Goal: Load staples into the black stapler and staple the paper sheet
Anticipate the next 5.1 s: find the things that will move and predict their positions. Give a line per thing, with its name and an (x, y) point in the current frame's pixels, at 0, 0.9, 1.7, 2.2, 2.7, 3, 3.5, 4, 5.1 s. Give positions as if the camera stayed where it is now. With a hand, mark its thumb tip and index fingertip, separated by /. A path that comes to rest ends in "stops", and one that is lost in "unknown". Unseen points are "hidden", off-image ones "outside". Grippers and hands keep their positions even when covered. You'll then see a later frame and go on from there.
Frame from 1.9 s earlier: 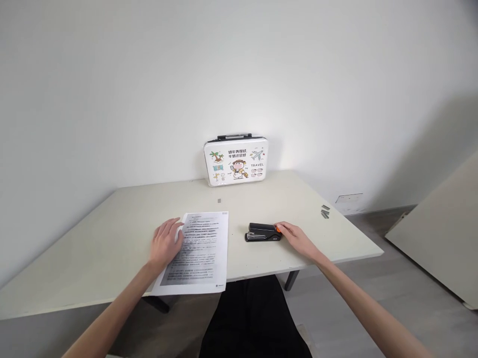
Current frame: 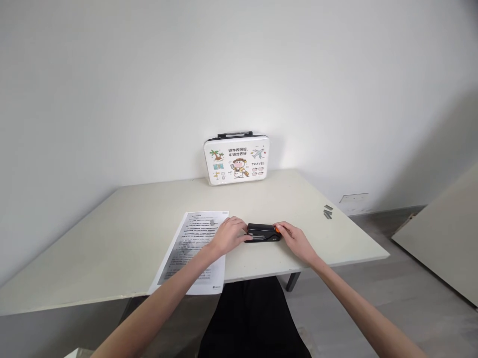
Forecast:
small strip of metal staples: (212, 222) (209, 222) (231, 228) (244, 246) (247, 247) (240, 254) hidden hidden (238, 230)
left hand: (254, 236)/(248, 235) (215, 224)/(211, 220) (231, 231)/(234, 236) (232, 226)/(234, 231) (246, 248)/(243, 247) (243, 247)/(242, 249) (243, 251)/(240, 253) (233, 231)/(235, 237) (239, 229)/(242, 228)
right hand: (278, 225)/(273, 231) (271, 234)/(270, 232) stops

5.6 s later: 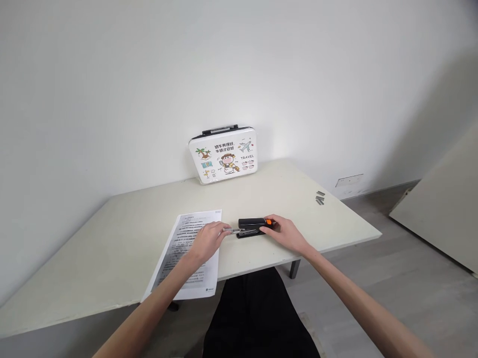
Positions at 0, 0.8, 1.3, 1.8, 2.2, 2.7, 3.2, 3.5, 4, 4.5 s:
black stapler with orange button: (254, 227) (255, 226) (255, 227) (255, 232) (255, 232) (255, 232) (255, 234) (255, 233) (255, 233) (251, 237)
printed paper sheet: (186, 253) (186, 253) (186, 253) (186, 253) (186, 253) (195, 261) (201, 303) (209, 305) (208, 304) (216, 303)
left hand: (231, 229)/(231, 231) (231, 230)/(231, 231) (230, 236)/(229, 234) (247, 247)/(239, 241) (247, 242)/(239, 239) (214, 217)/(210, 216) (220, 235)/(221, 235) (225, 234)/(227, 236) (229, 260)/(236, 246) (240, 269)/(245, 249)
right hand: (263, 227)/(263, 223) (263, 227)/(264, 223) (263, 227)/(262, 222) (264, 231)/(261, 223) (265, 230)/(262, 224) (263, 232)/(261, 228) (262, 234)/(262, 229) (262, 234)/(262, 229) (258, 219)/(257, 226) (233, 217)/(239, 227)

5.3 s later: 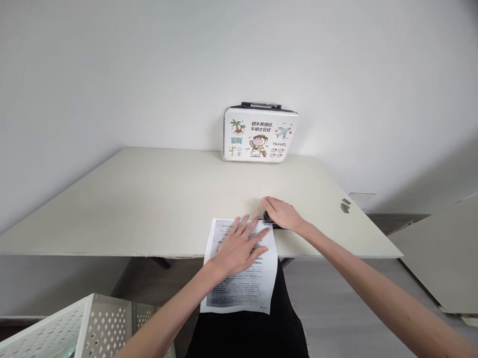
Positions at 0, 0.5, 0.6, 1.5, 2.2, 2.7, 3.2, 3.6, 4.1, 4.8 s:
black stapler with orange button: (272, 221) (271, 221) (271, 221) (274, 221) (273, 222) (290, 218) (279, 219) (291, 219) (305, 209) (321, 221)
printed paper sheet: (240, 269) (240, 266) (240, 267) (241, 265) (241, 265) (241, 267) (235, 264) (227, 258) (238, 231) (291, 207)
right hand: (263, 200)/(262, 208) (263, 202)/(260, 208) (263, 202)/(260, 208) (266, 201)/(261, 207) (264, 202)/(260, 208) (261, 207)/(257, 204) (283, 209)/(280, 220) (291, 222)/(294, 223) (306, 211)/(305, 213) (326, 220)/(318, 221)

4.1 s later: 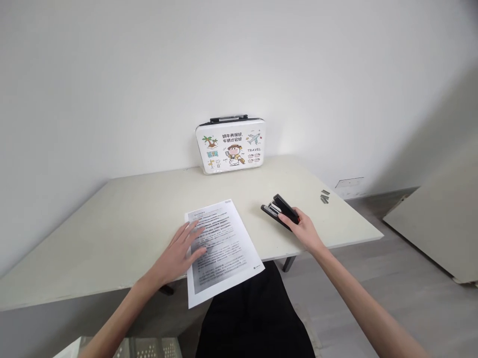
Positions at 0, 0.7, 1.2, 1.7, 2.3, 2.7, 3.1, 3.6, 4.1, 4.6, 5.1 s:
black stapler with orange button: (280, 212) (291, 223) (282, 220) (230, 228) (230, 232) (230, 231) (222, 237) (216, 243) (227, 226) (207, 192) (205, 185)
printed paper sheet: (219, 247) (270, 212) (289, 206) stops
small strip of metal staples: hidden hidden hidden hidden hidden hidden hidden (202, 239) (194, 240) (186, 240) (187, 240)
left hand: (204, 249)/(207, 229) (260, 222)/(259, 207) (253, 211)/(254, 200) (209, 228)/(211, 219) (200, 225)/(203, 219) (182, 224)/(195, 220) (194, 226)/(210, 223) (197, 229)/(202, 223) (210, 235)/(211, 221) (181, 232)/(183, 227) (176, 232)/(185, 223)
right hand: (280, 214)/(283, 216) (292, 222)/(290, 223) (282, 222)/(280, 219) (230, 234)/(233, 228) (248, 223)/(241, 223) (236, 233)/(238, 228) (235, 241)/(226, 237) (235, 245)/(220, 249) (232, 230)/(233, 222) (207, 194)/(211, 190) (195, 215)/(195, 210)

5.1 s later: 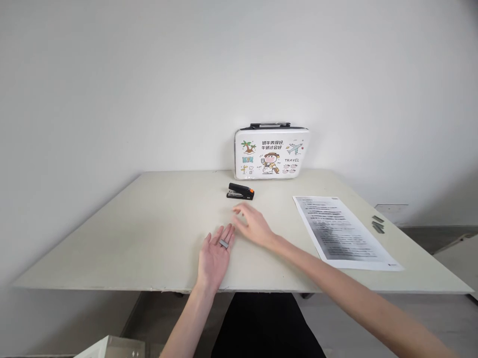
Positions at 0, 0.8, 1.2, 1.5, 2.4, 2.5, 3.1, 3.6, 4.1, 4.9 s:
small strip of metal staples: (223, 244) (360, 218) (394, 228) (399, 232) hidden hidden hidden hidden hidden hidden
left hand: (213, 233)/(222, 225) (221, 231)/(225, 219) (225, 228)/(231, 224) (232, 229)/(231, 223) (207, 216)/(203, 208) stops
right hand: (234, 218)/(233, 212) (357, 223)/(355, 216) (398, 233)/(400, 229) (406, 238)/(403, 234) (381, 238)/(383, 243) stops

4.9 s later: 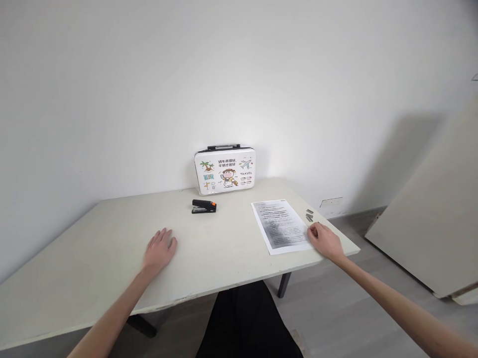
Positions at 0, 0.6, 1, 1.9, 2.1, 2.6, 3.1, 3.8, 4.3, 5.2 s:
printed paper sheet: (282, 225) (281, 225) (277, 227) (225, 253) (208, 259) (204, 259) (200, 258) (203, 256) stops
right hand: (310, 231)/(313, 235) (304, 233)/(298, 226) (296, 242)/(289, 227) (245, 270)/(239, 247) (227, 274)/(224, 251) unknown

